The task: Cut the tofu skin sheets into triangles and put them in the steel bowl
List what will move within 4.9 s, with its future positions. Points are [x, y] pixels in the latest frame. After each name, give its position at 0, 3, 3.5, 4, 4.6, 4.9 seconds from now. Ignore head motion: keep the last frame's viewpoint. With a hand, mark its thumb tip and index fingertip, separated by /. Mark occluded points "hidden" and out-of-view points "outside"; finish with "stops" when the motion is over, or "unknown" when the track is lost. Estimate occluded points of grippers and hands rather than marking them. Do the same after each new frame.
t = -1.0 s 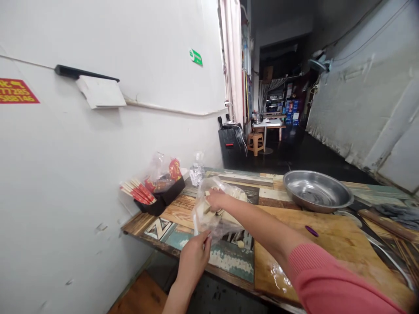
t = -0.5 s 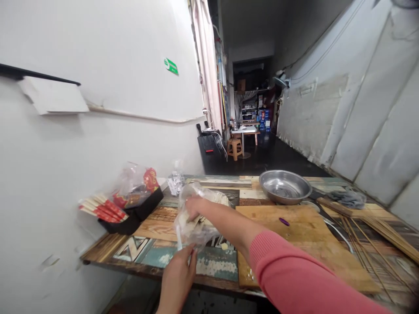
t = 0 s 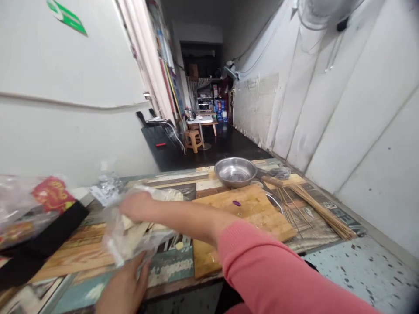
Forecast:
black cleaver with wooden handle: [263, 176] [269, 172] [277, 168] [287, 162] [268, 211] [268, 211]
clear plastic bag of tofu skin: [141, 222] [152, 220] stops
left hand: [150, 260]/[149, 254] [253, 225]/[249, 215] [254, 227]/[248, 219] [252, 226]/[251, 218] stops
right hand: [132, 218]/[133, 215] [270, 176]/[272, 176] unknown

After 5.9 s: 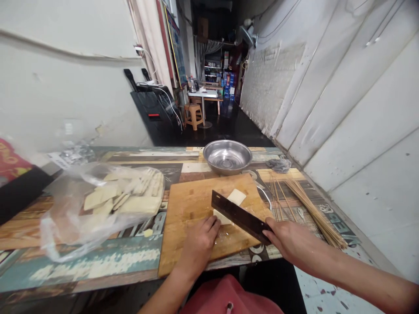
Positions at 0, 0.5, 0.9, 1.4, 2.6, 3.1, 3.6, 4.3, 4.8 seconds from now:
black cleaver with wooden handle: [242, 218] [242, 218] [232, 216] [260, 189] [247, 218] [245, 214] stops
pale tofu skin sheet: [222, 218] [222, 218] [220, 217] [222, 217] [202, 190] stops
small tofu skin square: [237, 197] [237, 197] [237, 197] [237, 197] [227, 217] stops
left hand: [215, 230]/[221, 221] [215, 229]/[221, 221] [216, 228]/[220, 222] [223, 219]/[224, 208] [221, 234]/[228, 224] stops
right hand: [267, 230]/[269, 234] [267, 230]/[269, 235] [256, 228]/[258, 233] [278, 206]/[279, 213] [272, 228]/[276, 234] [271, 221]/[278, 227] stops

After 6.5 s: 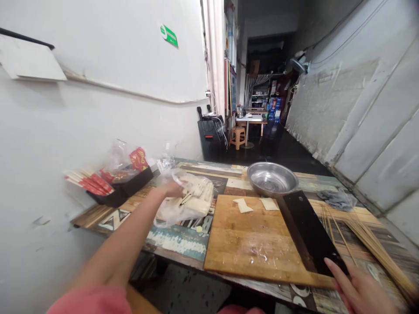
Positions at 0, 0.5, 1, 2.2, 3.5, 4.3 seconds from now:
black cleaver with wooden handle: [314, 234] [319, 236] [317, 238] [294, 237] [271, 236] [270, 247]
pale tofu skin sheet: hidden [178, 184] [167, 185] [267, 231] [255, 236] [248, 243]
left hand: [184, 196]/[190, 186] [177, 195]/[181, 188] [159, 181]/[165, 180] [263, 245]/[264, 236] [255, 253]/[256, 244] [240, 254]/[247, 247]
right hand: [332, 265]/[328, 262] [330, 263]/[330, 274] [330, 262]/[333, 277] [327, 264]/[333, 275] [299, 253]/[304, 259] [300, 266]/[306, 280]

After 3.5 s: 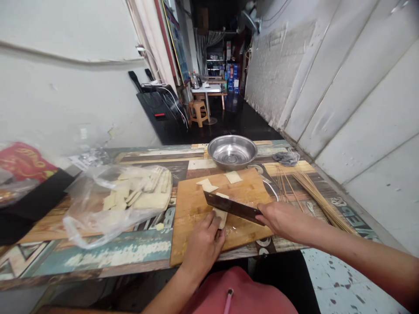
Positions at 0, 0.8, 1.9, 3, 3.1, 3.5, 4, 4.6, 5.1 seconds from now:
black cleaver with wooden handle: [236, 209] [235, 221] [230, 225] [264, 198] [265, 198] [250, 214] [246, 215] [245, 218] [237, 215]
pale tofu skin sheet: [221, 214] [215, 223] [213, 224] [195, 194] stops
small tofu skin square: hidden [221, 197] [221, 197] hidden hidden [229, 218] [226, 217] stops
left hand: [222, 230]/[223, 220] [208, 236]/[214, 227] [207, 236]/[215, 228] [233, 200]/[228, 190] [233, 204]/[231, 200] [228, 233]/[226, 221] [221, 231]/[226, 222] stops
right hand: [260, 216]/[264, 219] [261, 229]/[266, 237] [254, 234]/[256, 241] [282, 215]/[283, 223] [284, 215]/[284, 223] [276, 228]/[280, 233] [271, 226]/[278, 234] [270, 228]/[275, 237] [260, 225]/[264, 232]

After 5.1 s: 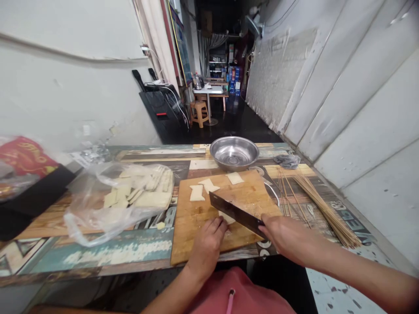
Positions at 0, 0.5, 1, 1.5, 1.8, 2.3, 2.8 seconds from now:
black cleaver with wooden handle: [239, 216] [273, 190] [284, 193] [268, 207] [261, 210] [241, 211] [220, 203]
small tofu skin square: [235, 178] [235, 178] [240, 180] [210, 176] [205, 174] [206, 172] hidden
small tofu skin square: [227, 218] [226, 202] [225, 203] [225, 204] [225, 204] [225, 204] [210, 199]
left hand: [223, 232]/[228, 224] [222, 203]/[224, 199] [244, 181]/[239, 176] [214, 179]/[215, 177] [208, 166]/[207, 168] [210, 173]/[207, 170] [212, 179]/[212, 170]
right hand: [263, 227]/[266, 233] [294, 212]/[292, 217] [302, 213]/[302, 222] [276, 216]/[282, 225] [270, 218]/[274, 226] [248, 220]/[249, 225] [225, 212]/[224, 215]

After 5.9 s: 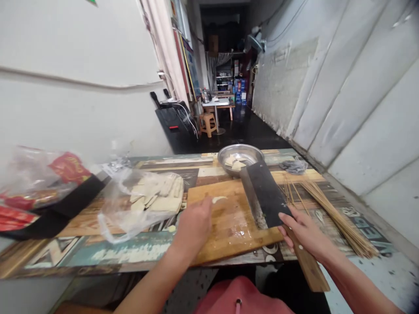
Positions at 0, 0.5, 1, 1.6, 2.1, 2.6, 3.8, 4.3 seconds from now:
black cleaver with wooden handle: [266, 199] [247, 214] [246, 215] [242, 213] [232, 223] [228, 225] [278, 206] [283, 209]
pale tofu skin sheet: [217, 200] [229, 218] [228, 219] [217, 223] [216, 225] [215, 226] [218, 204] [216, 173]
left hand: [205, 211]/[210, 203] [223, 234]/[230, 223] [223, 235]/[229, 223] [210, 235]/[215, 227] [208, 242]/[215, 230] [208, 241]/[215, 230] [211, 210]/[220, 203] [213, 179]/[217, 176]
right hand: [276, 214]/[283, 221] [272, 224]/[272, 229] [270, 223]/[271, 227] [265, 225]/[265, 229] [257, 232]/[260, 238] [253, 234]/[255, 238] [296, 221]/[297, 232] [296, 226]/[300, 236]

